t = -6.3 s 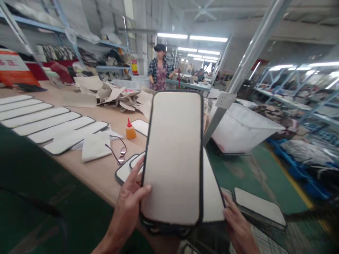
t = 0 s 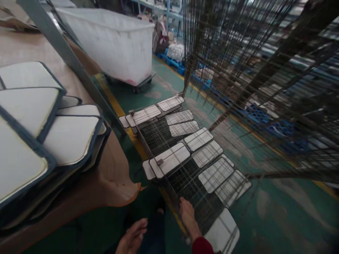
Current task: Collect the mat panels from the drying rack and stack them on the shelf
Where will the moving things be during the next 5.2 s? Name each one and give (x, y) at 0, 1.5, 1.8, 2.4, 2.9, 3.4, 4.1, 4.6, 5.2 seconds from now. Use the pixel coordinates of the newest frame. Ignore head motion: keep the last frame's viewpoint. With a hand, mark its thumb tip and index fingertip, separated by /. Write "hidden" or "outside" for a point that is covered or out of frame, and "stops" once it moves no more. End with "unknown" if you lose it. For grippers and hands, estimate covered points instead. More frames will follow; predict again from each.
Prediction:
white mat panel with dark trim and backing: (222, 233) (222, 233) (222, 233) (222, 233) (222, 233) (222, 233) hidden hidden outside
white mat panel with dark trim: (169, 159) (186, 138) (198, 126) (191, 133) (198, 135) (215, 161) (232, 161) (222, 151) (249, 162)
hinged wire rack tray: (193, 176) (247, 131) (290, 107) outside outside outside outside stops
left hand: (143, 231)/(146, 221) (196, 144)/(184, 140) (205, 133)/(203, 134) (196, 136)/(188, 137) (206, 144)/(194, 140) (216, 169)/(207, 162) (241, 176)/(225, 165) (231, 161)/(214, 152) (263, 172)/(248, 162)
right hand: (182, 205)/(180, 200) (250, 199)/(235, 191) (272, 193)/(270, 194) outside/(335, 135) outside outside unknown

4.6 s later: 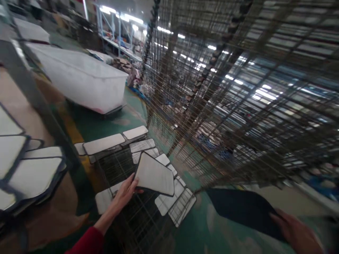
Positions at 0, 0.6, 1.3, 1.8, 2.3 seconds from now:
white mat panel with dark trim and backing: hidden (245, 221) (236, 228) (193, 193) (125, 138)
white mat panel with dark trim: (155, 174) (173, 179) (184, 176) (172, 172) hidden
left hand: (143, 179)/(141, 175) (159, 183)/(159, 179) (164, 175)/(164, 175) (155, 164)/(157, 162) unknown

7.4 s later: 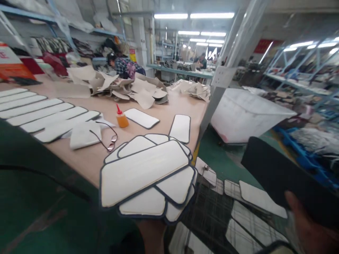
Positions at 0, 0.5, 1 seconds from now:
white mat panel with dark trim: (145, 171) (159, 170) (109, 162)

